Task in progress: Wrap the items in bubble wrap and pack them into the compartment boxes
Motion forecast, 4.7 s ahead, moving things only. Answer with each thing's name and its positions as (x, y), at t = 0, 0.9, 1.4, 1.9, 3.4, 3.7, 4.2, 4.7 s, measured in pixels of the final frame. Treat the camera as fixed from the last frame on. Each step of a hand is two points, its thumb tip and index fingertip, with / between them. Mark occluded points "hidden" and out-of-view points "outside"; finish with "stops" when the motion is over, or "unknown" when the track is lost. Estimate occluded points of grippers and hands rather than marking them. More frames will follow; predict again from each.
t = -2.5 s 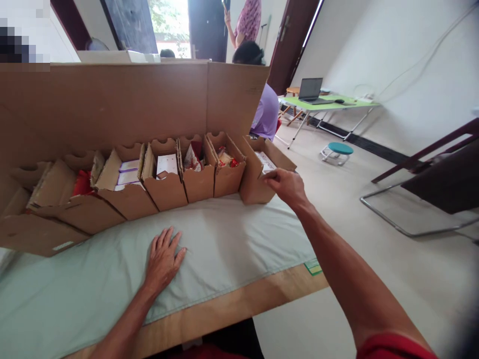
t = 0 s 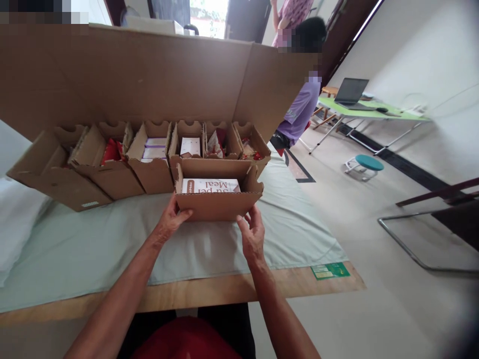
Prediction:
cardboard compartment box with white Super Meal carton: (217, 190) (227, 184) stops
narrow bubble wrap sheet: hidden hidden outside outside (168, 241) (167, 242) (166, 239) (163, 240)
left hand: (194, 210)/(187, 188) outside/(6, 258) outside (24, 239)/(29, 240) (148, 272)/(152, 275) (152, 264)/(153, 251) (158, 285)/(169, 266) (154, 283)/(167, 272)
right hand: (239, 215)/(247, 200) (233, 234)/(234, 231) unknown

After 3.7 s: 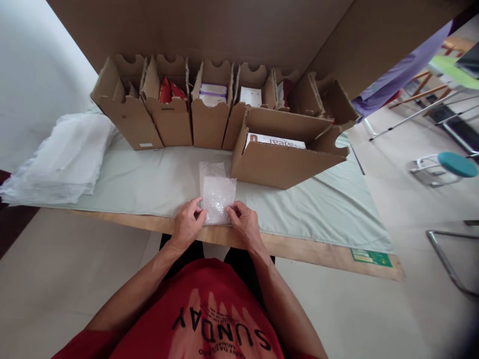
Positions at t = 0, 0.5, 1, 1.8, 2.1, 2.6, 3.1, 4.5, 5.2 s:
narrow bubble wrap sheet: (217, 194) (216, 192) (212, 192) (214, 196) (215, 197) (215, 197) (214, 196) (208, 221) (215, 227)
left hand: (203, 210)/(203, 199) (209, 227)/(220, 214) (204, 224)/(216, 219) (202, 222)/(206, 212) (202, 219)/(205, 214) (203, 207)/(203, 202) (203, 206)/(203, 193) (208, 219)/(204, 206) (216, 235)/(221, 224)
right hand: (227, 208)/(227, 213) (227, 207)/(228, 196) (225, 204)/(225, 193) (224, 216)/(220, 210) (222, 217)/(219, 205) (223, 206)/(222, 200) (221, 220)/(215, 210) (222, 214)/(222, 208) (224, 221)/(224, 220)

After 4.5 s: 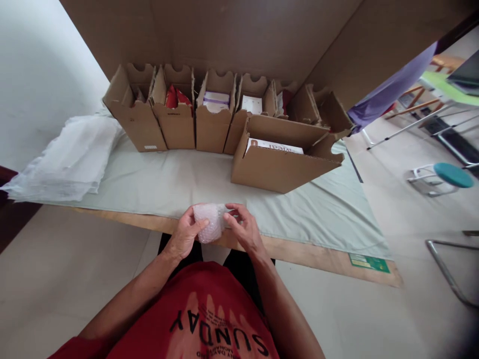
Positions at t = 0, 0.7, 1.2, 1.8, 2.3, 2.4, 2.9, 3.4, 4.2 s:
cardboard compartment box with white Super Meal carton: (282, 156) (282, 156) (282, 156) (282, 156) (282, 156) (282, 156) (282, 156) (285, 157) (272, 172)
narrow bubble wrap sheet: (210, 221) (216, 227) (265, 200) (319, 150) hidden hidden hidden hidden hidden
left hand: (209, 219)/(205, 207) (216, 235)/(222, 225) (221, 226)/(223, 211) (214, 217)/(217, 213) (214, 217)/(216, 213) (214, 216)/(216, 213) (213, 214)/(214, 212) (251, 177)/(233, 153) (233, 189)/(227, 171)
right hand: (223, 215)/(223, 209) (225, 222)/(225, 221) (292, 199)/(288, 197) (332, 148)/(333, 140) (306, 153)/(307, 147) (306, 154)/(306, 149) (355, 142)/(351, 156) (297, 184)/(302, 170) (283, 202)/(281, 191)

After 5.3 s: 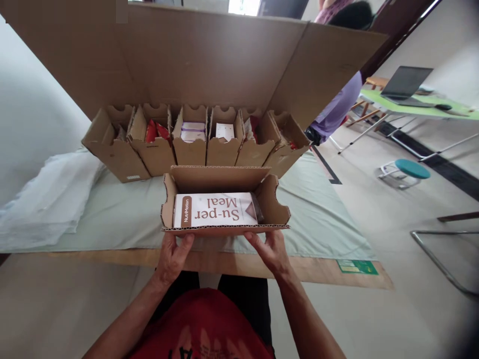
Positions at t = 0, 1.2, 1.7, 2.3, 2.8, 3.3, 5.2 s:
cardboard compartment box with white Super Meal carton: (223, 204) (296, 210) (332, 175) (330, 172) (326, 155) (325, 149) (320, 145)
left hand: (191, 234)/(187, 214) (261, 238)/(247, 212) (313, 207)/(300, 185) (270, 212)/(275, 203) (271, 213)/(277, 207) (271, 213)/(277, 208) unknown

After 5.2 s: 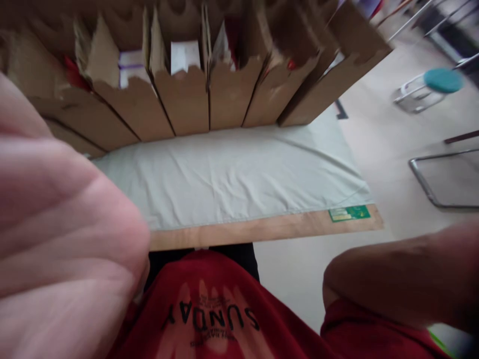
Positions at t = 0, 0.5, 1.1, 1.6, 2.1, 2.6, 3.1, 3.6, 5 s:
cardboard compartment box with red and tan snack packets: (284, 68) (284, 68) (294, 108) (287, 149) (270, 145) stops
wide bubble wrap sheet: hidden hidden hidden hidden hidden hidden outside (81, 191) (183, 197)

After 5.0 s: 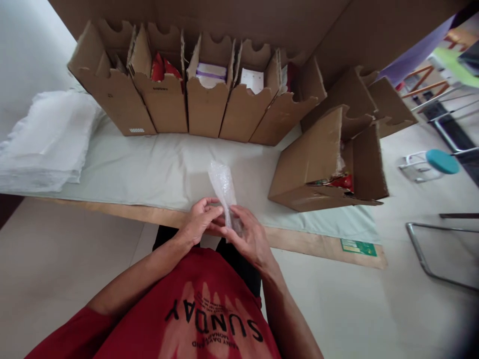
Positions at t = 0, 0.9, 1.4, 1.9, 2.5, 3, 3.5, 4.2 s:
wide bubble wrap sheet: (223, 189) (208, 183) (216, 187) (220, 188) (220, 190) (219, 188) (226, 196) (225, 195)
left hand: (226, 207)/(219, 201) (180, 195)/(180, 189) (213, 240)/(214, 241) (216, 192)/(218, 177) (207, 192)/(206, 179) (203, 216)/(210, 202) (196, 202)/(196, 202) (195, 191)/(195, 188)
right hand: (224, 226)/(227, 209) (243, 187)/(241, 193) (243, 162)/(239, 156) (223, 188)/(221, 176) (231, 196)/(229, 185) (243, 214)/(236, 215) (248, 212)/(247, 211) (250, 198)/(253, 192)

